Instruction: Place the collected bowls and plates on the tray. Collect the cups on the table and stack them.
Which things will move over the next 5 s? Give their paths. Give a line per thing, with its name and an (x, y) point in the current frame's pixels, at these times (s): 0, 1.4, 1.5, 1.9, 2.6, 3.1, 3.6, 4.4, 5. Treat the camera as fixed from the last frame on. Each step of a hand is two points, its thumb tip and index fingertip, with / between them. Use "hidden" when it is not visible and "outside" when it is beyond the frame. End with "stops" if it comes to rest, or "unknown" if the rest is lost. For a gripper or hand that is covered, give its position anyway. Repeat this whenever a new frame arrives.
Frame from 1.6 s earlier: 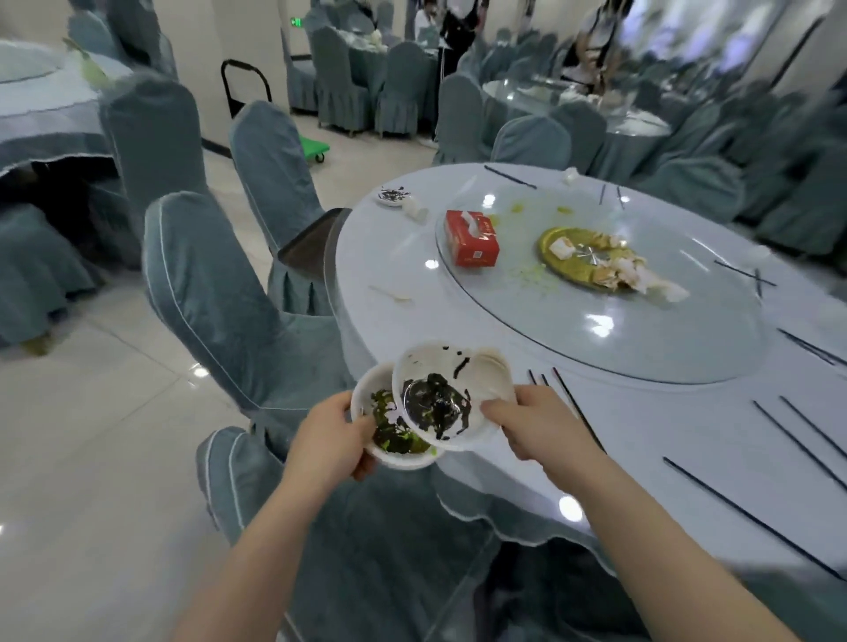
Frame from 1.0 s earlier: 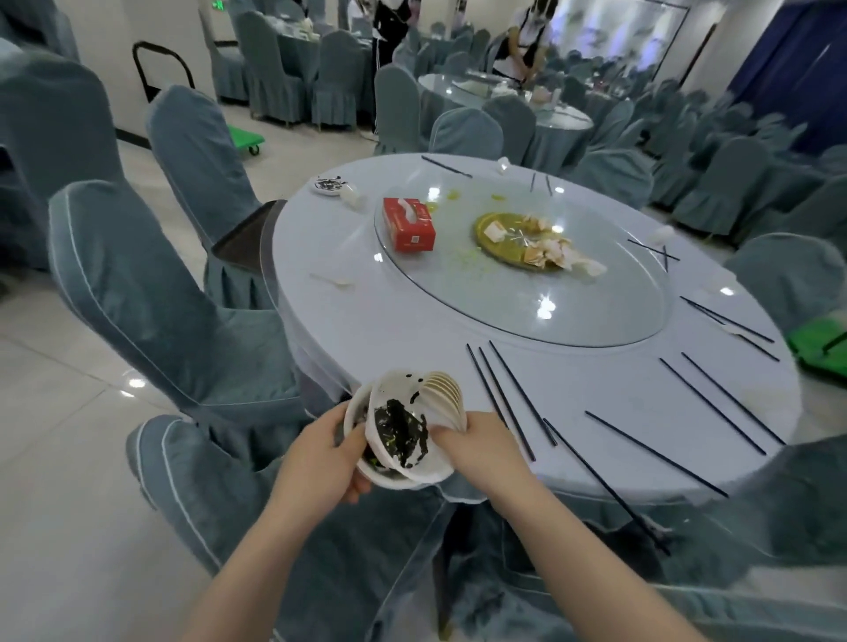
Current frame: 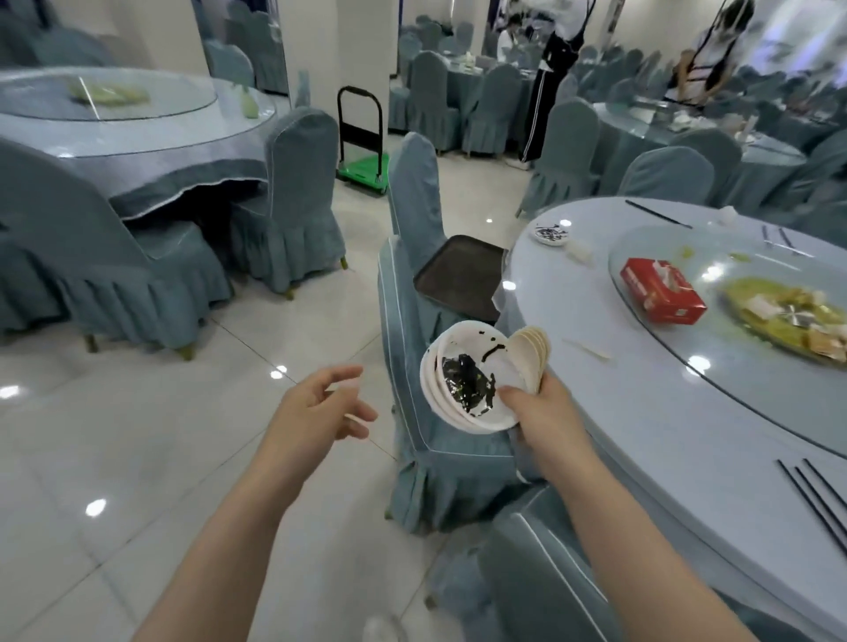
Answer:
white bowl with dark scraps: (479, 376) (457, 203) (468, 207) (496, 211) (524, 231) (558, 247) stops
stack of white bowls: (463, 387) (447, 208) (459, 211) (488, 214) (518, 233) (553, 249) stops
bunch of white spoons: (528, 353) (473, 197) (484, 201) (510, 207) (535, 230) (571, 247) (570, 220) (543, 220) (543, 220)
white cup with handle: (578, 250) (578, 250) (578, 250) (578, 250) (578, 250) (578, 250) (578, 250) (577, 234) (576, 221)
left hand: (350, 383)/(365, 369) (379, 148)/(387, 145) (392, 146)/(400, 143) (439, 148)/(446, 147) (502, 161)/(508, 161) (529, 167)/(535, 168) (528, 175)/(534, 177) (520, 174)/(526, 175) (526, 171)/(533, 171)
right hand: (500, 386)/(502, 367) (459, 213)/(463, 213) (471, 217)/(475, 216) (497, 221)/(502, 224) (523, 241)/(528, 248) (562, 256)/(564, 263) (562, 233)/(564, 237) (573, 221)/(584, 222) (581, 212)/(585, 212)

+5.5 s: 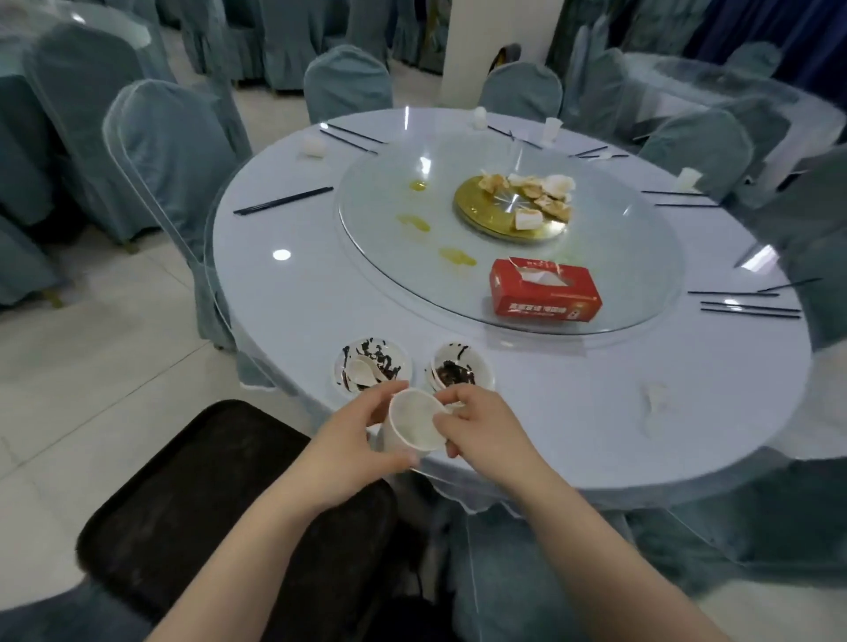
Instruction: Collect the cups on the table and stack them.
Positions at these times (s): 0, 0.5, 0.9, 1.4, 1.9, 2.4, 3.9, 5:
white cup with handle: (414, 422) (478, 398) (453, 360) (426, 371) (307, 430) (235, 467) outside outside
white soup spoon: (654, 402) (654, 402) (659, 401) (590, 375) (398, 375) (363, 372) outside hidden
left hand: (422, 456)/(415, 385) (496, 420)/(488, 368) (471, 373)/(467, 340) (445, 380)/(433, 347) (329, 432)/(304, 401) (252, 466)/(221, 439) outside outside
right hand: (436, 417)/(426, 408) (600, 429)/(594, 434) (646, 423)/(653, 423) (592, 410)/(592, 401) (418, 403)/(411, 397) (386, 391)/(379, 381) outside outside

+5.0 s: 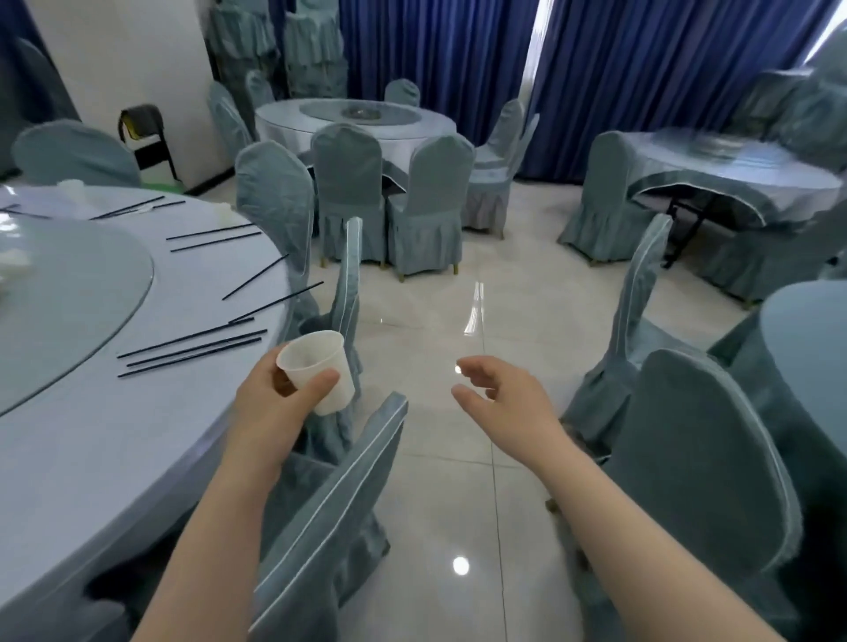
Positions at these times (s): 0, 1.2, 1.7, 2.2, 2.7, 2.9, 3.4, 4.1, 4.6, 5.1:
white cup with handle: (316, 371) (211, 306) (198, 319) (202, 339) (205, 317) (213, 304) (225, 303) (281, 268) (322, 208) (310, 180)
bunch of black chopsticks: (275, 302) (281, 297) (247, 326) (190, 369) (251, 318) (260, 304) (256, 303) (273, 252) (331, 204) (319, 193)
left hand: (332, 373)/(312, 343) (224, 303)/(191, 296) (209, 315)/(177, 316) (210, 334)/(178, 339) (213, 311)/(185, 317) (218, 300)/(194, 301) (229, 296)/(204, 304) (287, 261)/(260, 265) (328, 206)/(307, 201) (314, 180)/(300, 174)
right hand: (452, 386)/(455, 362) (291, 277)/(279, 281) (249, 301)/(249, 306) (189, 350)/(184, 351) (257, 301)/(246, 300) (258, 290)/(240, 280) (261, 283)/(253, 290) (280, 238)/(281, 237) (335, 192)/(342, 191) (325, 177)/(326, 178)

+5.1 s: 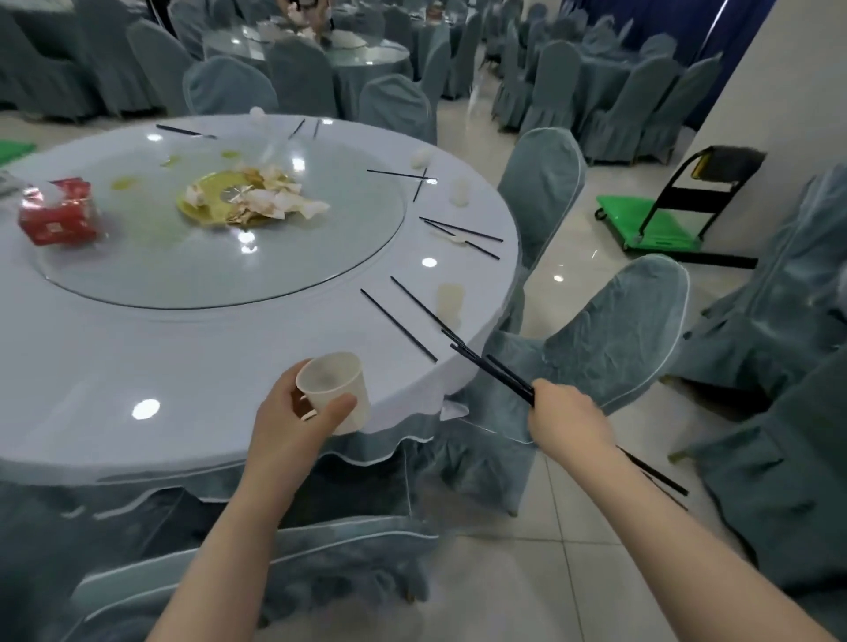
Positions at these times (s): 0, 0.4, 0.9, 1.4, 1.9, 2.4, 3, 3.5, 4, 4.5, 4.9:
white cup with handle: (333, 390) (344, 332) (332, 325) (342, 335) (378, 320) (445, 258) (441, 277) (438, 262) (448, 244) (462, 243) (444, 240)
white cup with handle: (450, 302) (450, 302) (450, 302) (450, 302) (450, 302) (450, 302) (438, 291) (435, 277) (446, 260) (457, 257) (441, 254)
bunch of black chopsticks: (549, 408) (492, 367) (421, 329) (416, 338) (445, 301) (484, 256) (481, 239) (467, 231) (463, 223) stops
left hand: (349, 398)/(328, 363) (354, 337)/(339, 311) (346, 334)/(324, 309) (356, 339)/(332, 318) (392, 321)/(366, 305) (463, 269)/(438, 253) (458, 285)/(432, 267) (459, 260)/(428, 263) (468, 246)/(442, 246) (475, 257)/(457, 231) (458, 249)/(442, 238)
right hand: (547, 406)/(541, 410) (487, 369)/(484, 361) (410, 332)/(433, 320) (418, 337)/(417, 339) (455, 316)/(457, 312) (486, 263)/(492, 270) (482, 244)/(489, 250) (464, 236)/(470, 239) (466, 232)/(468, 235) (467, 229)/(474, 231) (464, 223)/(474, 228)

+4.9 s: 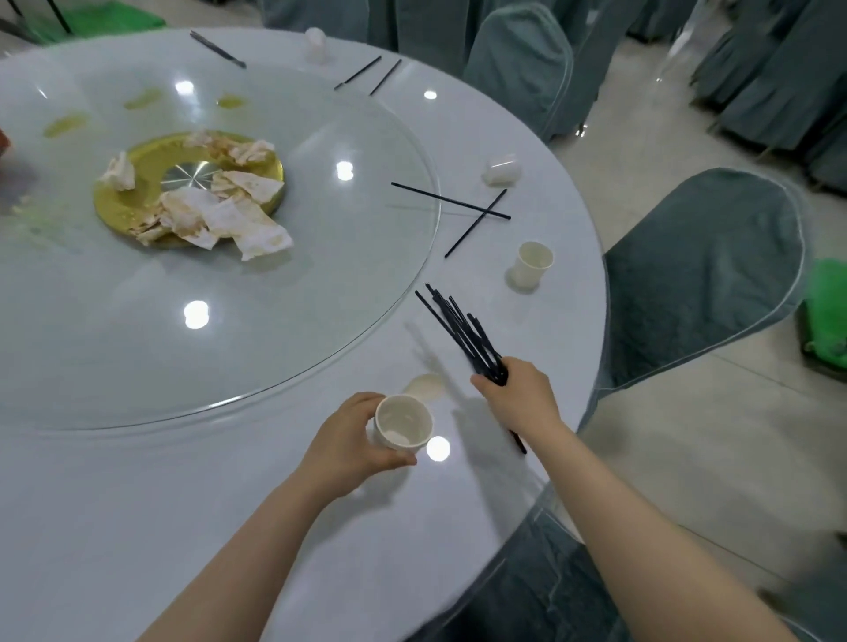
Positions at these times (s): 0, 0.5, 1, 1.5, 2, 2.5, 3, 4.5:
white cup with handle: (402, 422) (374, 382) (353, 413) (319, 522) outside outside outside (657, 272)
white cup with handle: (398, 433) (374, 397) (352, 430) (323, 538) outside outside outside (644, 287)
white soup spoon: (422, 389) (391, 348) (366, 373) (339, 462) outside outside outside (618, 236)
bunch of black chopsticks: (488, 367) (501, 371) (502, 414) (506, 481) outside outside outside (718, 212)
left hand: (416, 459)/(404, 411) (389, 412)/(376, 372) (371, 442)/(360, 411) (340, 561)/(321, 518) outside outside outside (678, 273)/(649, 270)
right hand: (478, 374)/(494, 390) (492, 369)/(501, 379) (500, 415)/(492, 404) (512, 483)/(504, 462) outside outside outside (722, 212)/(721, 210)

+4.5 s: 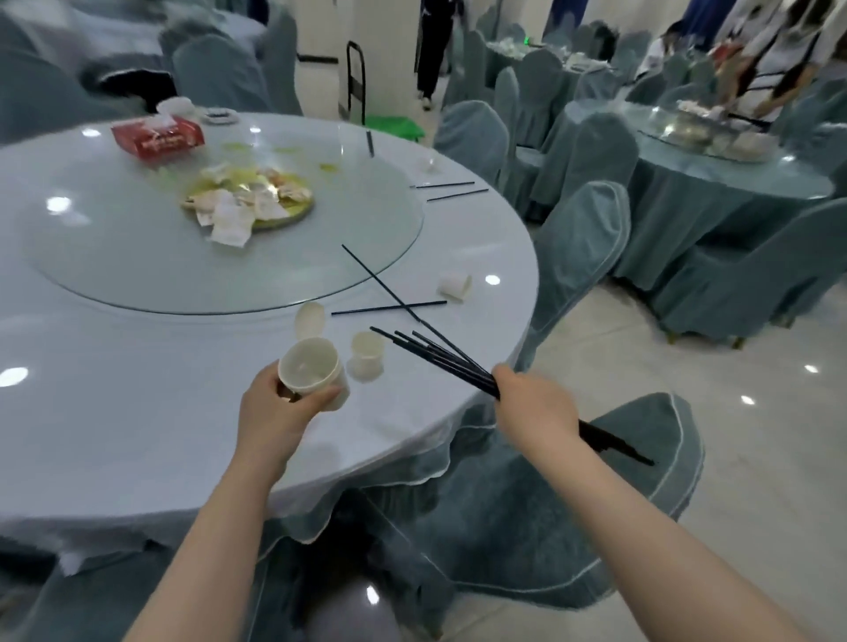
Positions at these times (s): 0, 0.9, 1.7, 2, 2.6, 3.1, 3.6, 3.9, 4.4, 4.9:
white cup with handle: (310, 368) (371, 320) (371, 346) (351, 329) (263, 297) (281, 275) (435, 259) (576, 292) (713, 327) (696, 275)
white cup with handle: (322, 388) (372, 329) (373, 354) (354, 338) (269, 305) (287, 283) (442, 269) (583, 304) (720, 341) (703, 285)
white cup with handle: (367, 353) hidden (373, 364) (355, 350) (273, 317) (292, 294) (448, 283) (586, 319) (720, 359) (703, 298)
white soup spoon: (310, 320) (367, 289) (360, 312) (348, 300) (257, 270) (279, 250) (442, 229) (588, 256) (727, 294) (701, 248)
bunch of black chopsticks: (503, 390) (482, 331) (441, 321) (436, 312) (398, 310) (423, 331) (585, 308) (743, 351) outside (846, 346)
left hand: (338, 387)/(313, 365) (389, 336)/(373, 318) (391, 371)/(363, 334) (369, 344)/(344, 321) (290, 313)/(260, 293) (307, 295)/(281, 270) (458, 285)/(433, 258) (600, 324)/(575, 293) (742, 363)/(715, 329) (717, 295)/(703, 277)
right hand: (512, 394)/(504, 389) (479, 330)/(483, 332) (443, 324)/(450, 327) (438, 316)/(445, 318) (395, 310)/(397, 315) (424, 331)/(421, 330) (572, 305)/(582, 302) (734, 349)/(741, 347) outside (838, 342)/(839, 343)

